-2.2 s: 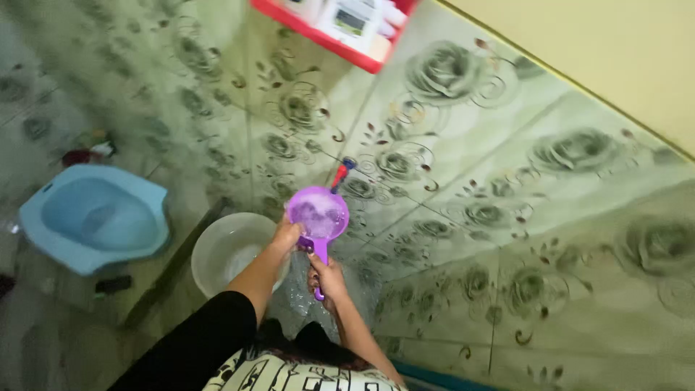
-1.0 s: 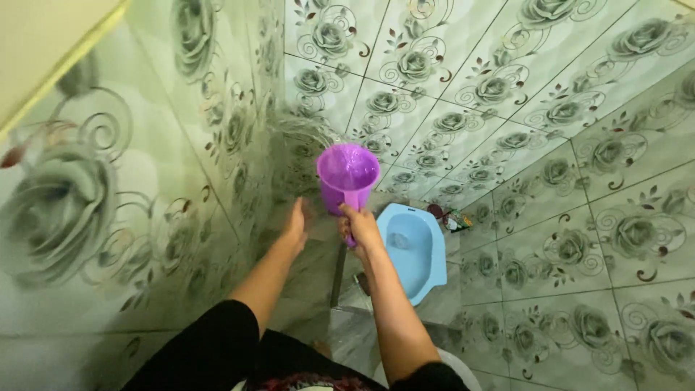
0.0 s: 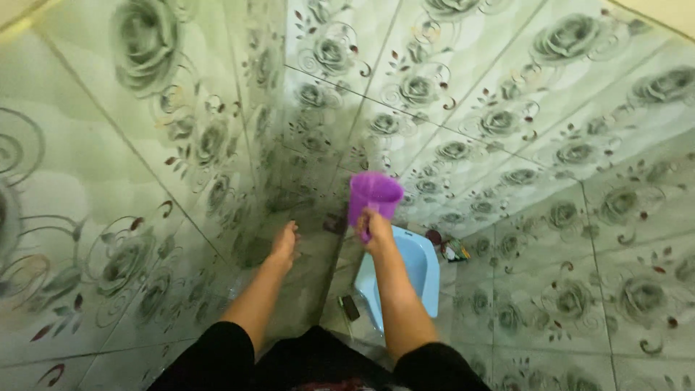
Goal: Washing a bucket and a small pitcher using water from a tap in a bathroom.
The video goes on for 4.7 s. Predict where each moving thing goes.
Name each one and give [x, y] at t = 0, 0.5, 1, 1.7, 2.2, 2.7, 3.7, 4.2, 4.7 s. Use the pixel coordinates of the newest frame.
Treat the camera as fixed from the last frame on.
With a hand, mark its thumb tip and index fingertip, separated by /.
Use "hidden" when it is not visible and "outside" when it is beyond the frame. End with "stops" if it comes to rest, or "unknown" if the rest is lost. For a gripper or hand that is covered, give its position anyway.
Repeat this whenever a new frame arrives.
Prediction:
purple plastic water dipper: [375, 198] [376, 221] [392, 255] [454, 230] [450, 253] outside outside outside outside
left hand: [292, 222]/[298, 228] [300, 231]/[305, 237] [301, 238]/[305, 245] [314, 248]/[316, 256] [340, 269]/[340, 274] outside outside outside outside
right hand: [364, 208]/[368, 217] [368, 225]/[370, 226] [387, 254]/[387, 260] [412, 251]/[416, 254] [405, 286]/[409, 290] outside outside outside outside

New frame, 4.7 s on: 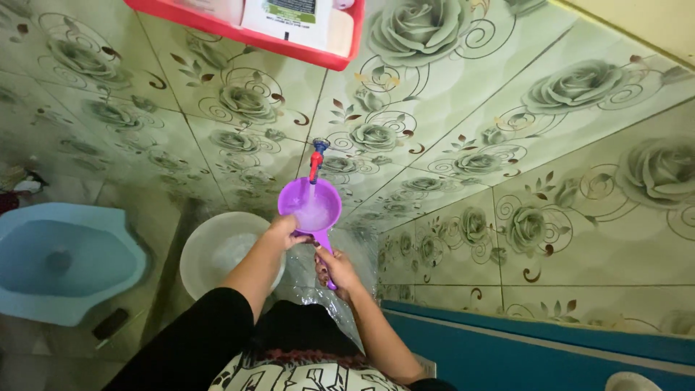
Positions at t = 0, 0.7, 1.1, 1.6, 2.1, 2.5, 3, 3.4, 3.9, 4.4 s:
purple plastic water dipper: [309, 207] [312, 206] [313, 204] [314, 207] [313, 208] [269, 220] [95, 296] [10, 318] outside outside
left hand: [304, 217]/[309, 213] [304, 214]/[306, 208] [302, 213]/[305, 207] [306, 217]/[300, 206] [302, 215]/[305, 210] [268, 239]/[267, 230] [98, 329]/[121, 314] outside outside outside
right hand: [317, 245]/[320, 260] [320, 247]/[320, 259] [321, 245]/[319, 258] [326, 237]/[318, 248] [317, 235]/[314, 240] [277, 256]/[283, 260] [123, 316]/[135, 321] [32, 341]/[39, 340] [2, 373]/[5, 354] outside

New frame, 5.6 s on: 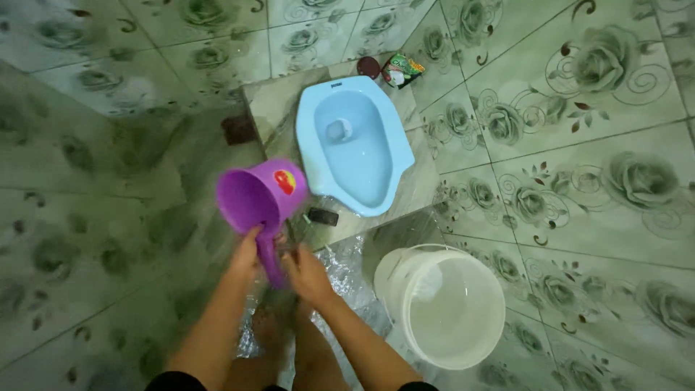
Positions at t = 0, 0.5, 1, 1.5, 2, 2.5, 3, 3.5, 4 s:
purple plastic water dipper: [262, 197] [300, 189] [314, 189] [365, 188] [406, 177] [416, 178] [424, 207] [488, 339] [505, 362]
dark scrubbing pad: [323, 216] [323, 216] [340, 203] [390, 196] [439, 189] [445, 185] [468, 181] stops
toothbrush with mint-green head: [308, 226] [308, 226] [329, 209] hidden hidden hidden [459, 175] stops
left hand: [263, 226]/[282, 230] [293, 205]/[296, 214] [306, 202]/[310, 211] [350, 197]/[347, 206] [393, 186]/[390, 196] [402, 186]/[398, 196] [408, 209]/[400, 215] [468, 337]/[461, 342] [488, 363]/[480, 363]
right hand: [285, 259]/[293, 247] [333, 239]/[335, 217] [335, 226]/[334, 218] [367, 221]/[371, 211] [419, 209]/[432, 196] [424, 201]/[438, 190] [440, 257]/[437, 255] [500, 390]/[499, 389] [504, 389]/[504, 387]

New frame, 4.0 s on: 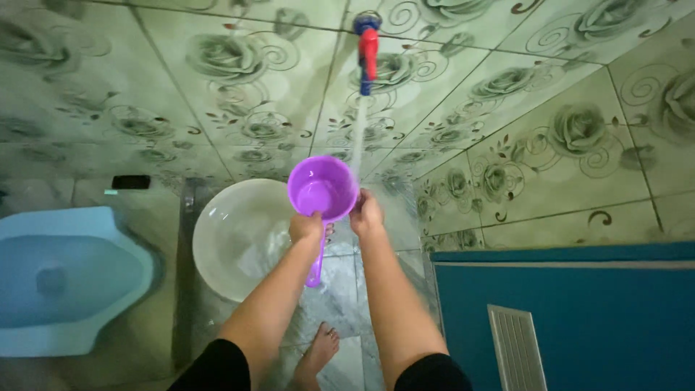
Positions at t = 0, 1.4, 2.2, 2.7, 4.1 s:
purple plastic water dipper: [323, 190] [362, 174] [357, 150] [373, 148] [392, 171]
left hand: [319, 210]/[321, 216] [354, 190]/[339, 181] [363, 167]/[363, 181] [366, 152]/[358, 177] [350, 178]/[334, 158]
right hand: [364, 187]/[359, 188] [395, 197]/[402, 196] [372, 187]/[368, 226] [391, 179]/[399, 218] [395, 244]/[406, 249]

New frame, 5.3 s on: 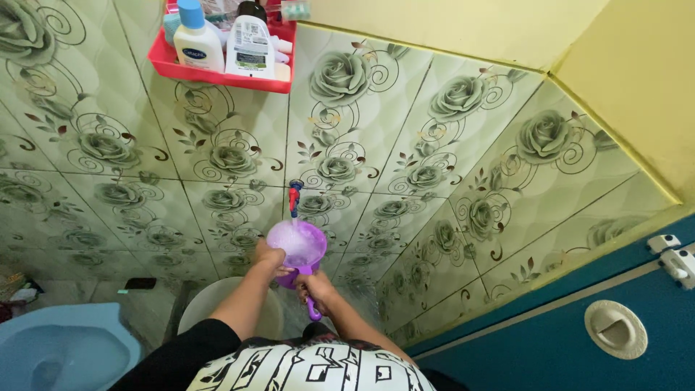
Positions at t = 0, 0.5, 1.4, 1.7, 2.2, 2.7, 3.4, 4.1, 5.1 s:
purple plastic water dipper: [296, 251] [298, 249] [177, 254] [142, 236] [47, 213] outside [145, 245] [298, 263] [301, 244]
left hand: [281, 255]/[274, 242] [288, 251]/[279, 242] [143, 369]/[151, 371] outside [43, 377]/[50, 377] outside [89, 316]/[94, 315] [273, 285]/[276, 289] [280, 264]/[280, 267]
right hand: [295, 281]/[302, 284] [297, 281]/[301, 285] [184, 283]/[189, 288] [147, 266]/[158, 261] [73, 252]/[80, 234] [8, 294]/outside [175, 279]/[177, 264] [299, 282]/[305, 282] [302, 269]/[308, 270]

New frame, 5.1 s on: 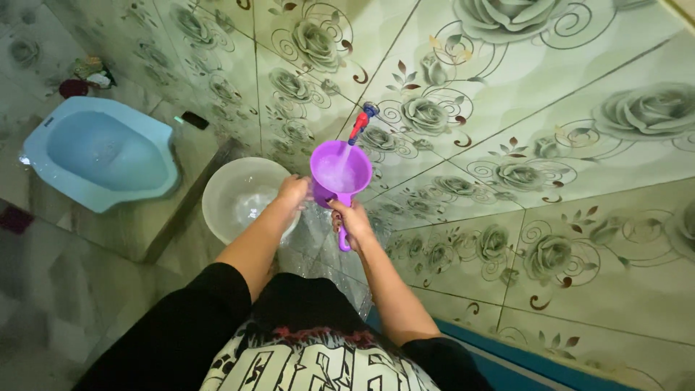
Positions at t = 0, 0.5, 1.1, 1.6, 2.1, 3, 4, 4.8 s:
purple plastic water dipper: [340, 174] [343, 170] [345, 166] [344, 161] [343, 166] [251, 168] outside outside
left hand: [310, 178]/[309, 179] [308, 177]/[307, 179] [309, 178]/[304, 176] [303, 178]/[296, 174] [309, 166]/[311, 171] [239, 188]/[230, 181] outside outside
right hand: [329, 201]/[335, 204] [331, 198]/[337, 197] [334, 194]/[341, 193] [333, 189]/[339, 190] [333, 195]/[339, 196] [258, 210]/[267, 209] [15, 317]/[6, 296] outside

